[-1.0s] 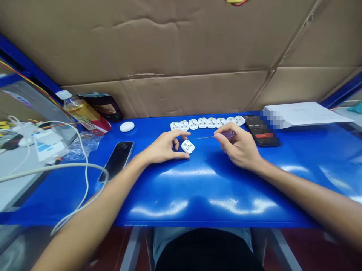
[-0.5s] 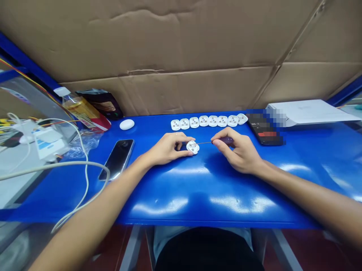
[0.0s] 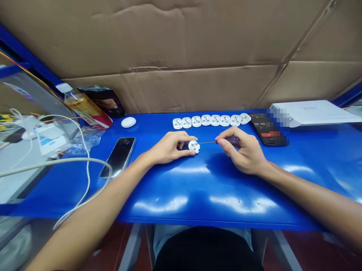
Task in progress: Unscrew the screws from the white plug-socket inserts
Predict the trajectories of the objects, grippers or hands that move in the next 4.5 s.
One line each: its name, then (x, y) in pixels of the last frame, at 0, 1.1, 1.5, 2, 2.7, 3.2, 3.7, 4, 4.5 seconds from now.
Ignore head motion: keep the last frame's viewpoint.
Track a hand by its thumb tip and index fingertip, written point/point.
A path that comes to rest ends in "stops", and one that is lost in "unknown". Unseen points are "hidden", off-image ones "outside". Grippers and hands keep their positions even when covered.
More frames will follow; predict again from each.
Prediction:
right hand: (218, 141)/(218, 142) (221, 137)/(218, 134) (221, 136)/(219, 134) (223, 133)/(219, 134) (221, 134)/(217, 136) (220, 137)/(216, 137) (219, 138)/(216, 133) stops

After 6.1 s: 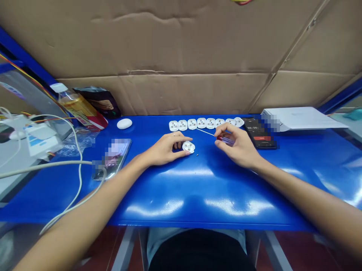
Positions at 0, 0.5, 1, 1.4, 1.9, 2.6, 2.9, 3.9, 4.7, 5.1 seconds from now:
red-handled screwdriver: (217, 136) (214, 143) (214, 143) (216, 133) (215, 132) (216, 133) (213, 138) (214, 141) stops
small metal screw: (197, 154) (193, 158) (195, 153) (197, 136) (196, 135) stops
left hand: (194, 152)/(195, 142) (189, 149)/(190, 140) (185, 149)/(188, 142) (191, 153)/(193, 143) (198, 146)/(201, 137) (192, 153)/(192, 140) (193, 153)/(194, 140) stops
right hand: (216, 140)/(216, 138) (212, 139)/(216, 141) (211, 141)/(213, 142) (217, 132)/(216, 133) (217, 131)/(213, 131) (217, 131)/(217, 132) (214, 138)/(212, 137) (215, 136)/(215, 140) (215, 139)/(214, 142) (216, 138)/(214, 141)

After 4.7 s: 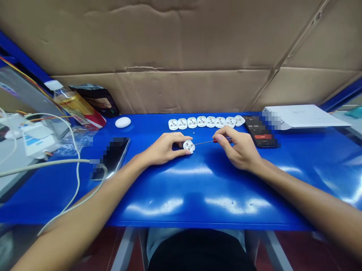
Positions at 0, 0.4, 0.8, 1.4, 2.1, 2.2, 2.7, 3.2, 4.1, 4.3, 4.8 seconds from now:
red-handled screwdriver: (214, 141) (214, 141) (214, 141) (214, 140) (214, 140) (214, 140) (214, 141) (214, 142) (214, 133) (213, 133) (216, 140)
left hand: (193, 152)/(196, 140) (192, 152)/(195, 140) (192, 152)/(195, 141) (192, 152)/(195, 141) (193, 152)/(196, 141) (192, 153)/(196, 141) (192, 152)/(196, 143) (192, 151)/(195, 142) (198, 146)/(200, 136) (198, 144)/(200, 133) (193, 157)/(194, 137)
right hand: (215, 137)/(214, 141) (216, 137)/(214, 140) (216, 138)/(214, 138) (216, 141)/(214, 140) (216, 142)/(212, 136) (214, 140)/(213, 136) (214, 139)/(213, 136) (216, 141)/(212, 138) (217, 133)/(212, 133) (217, 133)/(212, 133) (220, 138)/(217, 140)

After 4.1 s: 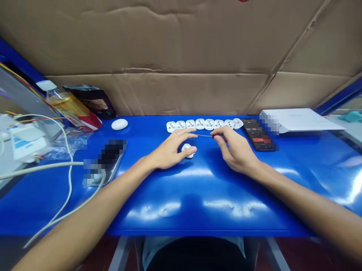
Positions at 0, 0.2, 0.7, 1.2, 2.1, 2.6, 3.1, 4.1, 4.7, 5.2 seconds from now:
red-handled screwdriver: (213, 136) (212, 136) (214, 143) (211, 149) stops
left hand: (197, 149)/(198, 139) (196, 147)/(199, 136) (191, 161)/(192, 140) (192, 158)/(193, 145) stops
right hand: (216, 136)/(211, 136) (216, 136)/(210, 136) (219, 141)/(215, 144) (215, 148)/(212, 150) (212, 148)/(209, 145) (211, 149)/(205, 142) (214, 146)/(210, 143) (213, 148)/(209, 144) (214, 152)/(208, 144) (213, 147)/(209, 142)

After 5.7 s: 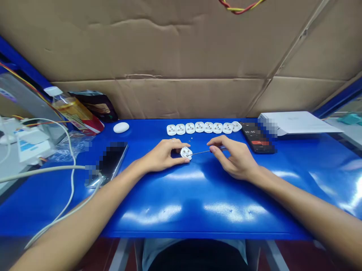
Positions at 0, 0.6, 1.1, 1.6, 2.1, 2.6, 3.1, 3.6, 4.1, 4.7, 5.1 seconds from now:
red-handled screwdriver: (211, 151) (211, 151) (214, 139) (212, 139) (215, 136) (213, 141) (213, 141) (212, 141) (211, 140) (213, 143) (211, 147)
white plug-socket insert: (186, 154) (186, 154) (186, 154) (187, 154) (187, 155) (170, 145) (158, 135) (155, 131) stops
white plug-socket insert: (171, 129) (171, 129) (171, 129) (171, 129) (171, 129) (171, 129) (171, 129) (171, 129) (170, 130) (187, 153) (190, 154)
small metal screw: hidden (189, 155) (192, 140) stops
left hand: (192, 160)/(193, 150) (192, 161)/(193, 150) (192, 161)/(191, 144) (196, 158)/(198, 143) (190, 146)/(184, 139) (173, 140)/(174, 142) (164, 138)/(161, 128) (161, 135)/(158, 121) (170, 135)/(173, 126) (192, 163)/(192, 140) (194, 160)/(197, 148)
right hand: (211, 149)/(208, 147) (213, 153)/(208, 148) (218, 140)/(215, 139) (214, 140)/(211, 139) (218, 137)/(215, 136) (214, 138)/(215, 140) (214, 140)/(214, 141) (215, 140)/(213, 141) (213, 140)/(212, 140) (216, 142)/(215, 142) (213, 146)/(211, 147)

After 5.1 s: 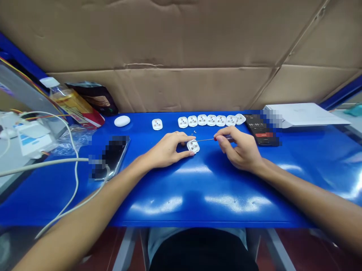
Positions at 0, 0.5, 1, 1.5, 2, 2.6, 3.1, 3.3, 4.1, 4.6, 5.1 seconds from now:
right hand: (217, 138)/(215, 139) (219, 135)/(216, 138) (216, 141)/(212, 132) (218, 135)/(216, 133) stops

